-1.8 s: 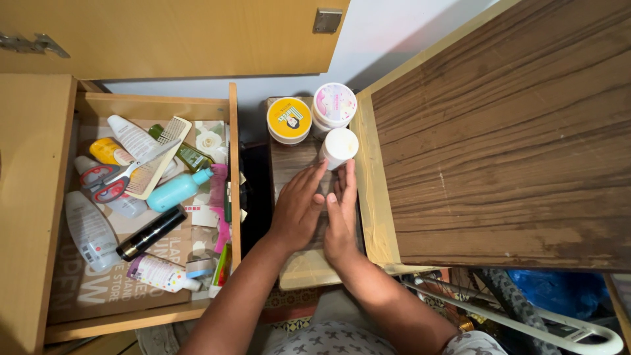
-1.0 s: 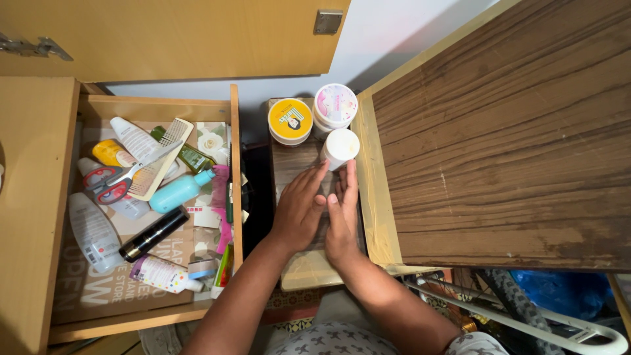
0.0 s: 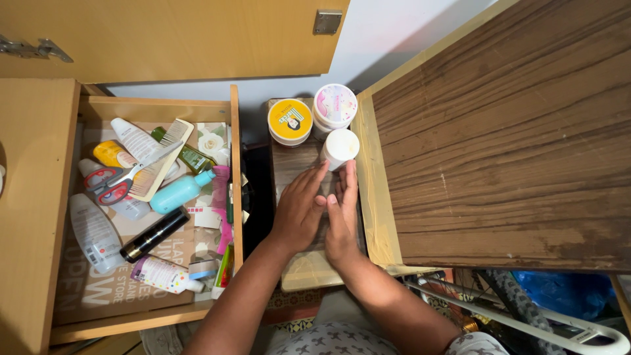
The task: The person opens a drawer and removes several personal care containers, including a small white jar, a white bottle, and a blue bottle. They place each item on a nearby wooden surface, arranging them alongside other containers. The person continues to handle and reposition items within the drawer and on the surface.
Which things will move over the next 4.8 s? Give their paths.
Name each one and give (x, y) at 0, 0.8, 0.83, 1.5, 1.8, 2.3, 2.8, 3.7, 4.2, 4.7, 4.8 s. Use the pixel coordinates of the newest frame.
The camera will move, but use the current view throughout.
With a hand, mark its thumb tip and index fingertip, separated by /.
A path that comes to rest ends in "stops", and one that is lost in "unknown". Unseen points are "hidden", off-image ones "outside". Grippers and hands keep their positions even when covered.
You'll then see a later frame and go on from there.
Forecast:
left hand: (324, 198)/(328, 164) (322, 197)/(328, 162) (322, 197)/(327, 162) (292, 205)/(305, 175) (259, 252)/(247, 219) (136, 285)/(118, 255) (168, 255)/(128, 233) (145, 251)/(121, 233) (149, 262)/(124, 232) (151, 265)/(135, 231) (153, 263)/(137, 229)
right hand: (331, 198)/(353, 163) (330, 196)/(350, 163) (330, 196)/(350, 163) (336, 203)/(354, 167) (293, 220)/(288, 193) (237, 255)/(224, 232) (200, 218)/(182, 193) (210, 202)/(198, 170) (212, 189)/(195, 165) (206, 199)/(188, 175) (209, 200)/(193, 177)

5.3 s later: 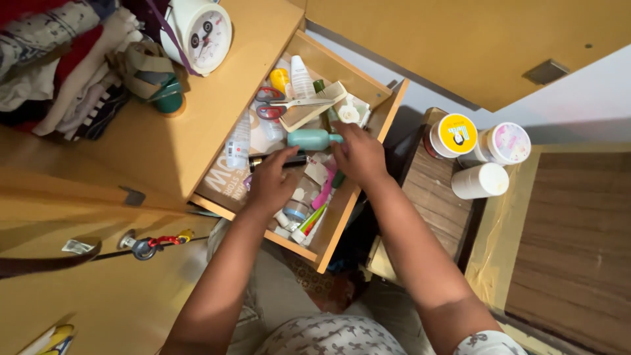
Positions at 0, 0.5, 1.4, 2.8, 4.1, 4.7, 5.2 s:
small clear cream jar: (297, 209) (297, 209) (298, 209) (318, 185) (310, 192) (311, 193) (306, 195)
round blue jar lid: (294, 215) (294, 215) (297, 215) (321, 182) (318, 192) (318, 193) (314, 197)
left hand: (292, 176)/(300, 148) (306, 193)/(312, 176) (292, 217)/(298, 195) (310, 184)/(318, 172) (310, 181)/(318, 174) (309, 182)/(319, 185) (304, 175)/(318, 177)
right hand: (334, 146)/(333, 124) (335, 150)/(328, 138) (316, 213)/(313, 200) (318, 202)/(323, 166) (308, 208)/(316, 173) (310, 209)/(316, 175) (311, 211)/(311, 177)

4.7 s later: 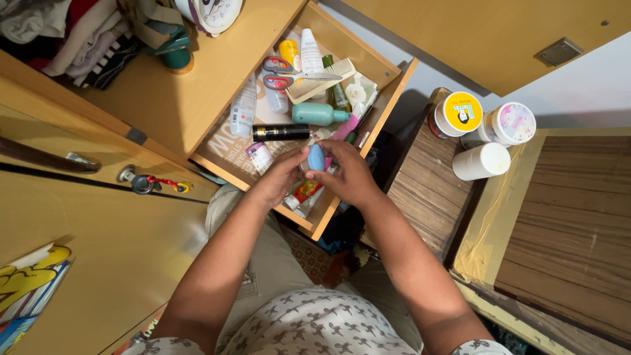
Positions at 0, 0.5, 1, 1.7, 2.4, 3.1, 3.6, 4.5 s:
small clear cream jar: (310, 159) (305, 162) (308, 157) (309, 158) (309, 160) (310, 153) (299, 148) (304, 149)
left hand: (309, 147)/(319, 152) (305, 141)/(318, 146) (311, 156)/(316, 140) (313, 154)/(317, 143) (309, 144)/(318, 141) (302, 148)/(311, 139) (281, 135)/(310, 147) (291, 135)/(309, 147)

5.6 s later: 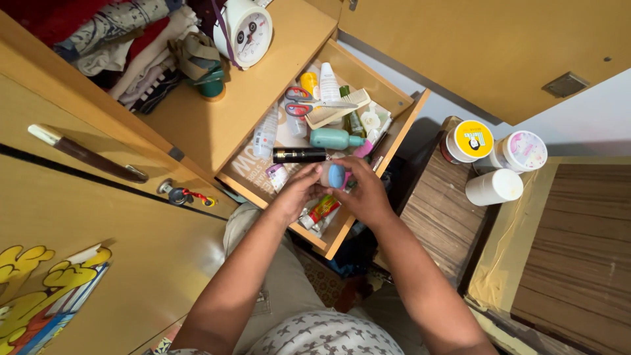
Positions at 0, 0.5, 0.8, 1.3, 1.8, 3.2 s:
left hand: (321, 168)/(328, 162) (325, 174)/(330, 163) (328, 178)/(329, 163) (330, 179)/(328, 165) (330, 180)/(333, 164) (325, 178)/(328, 165)

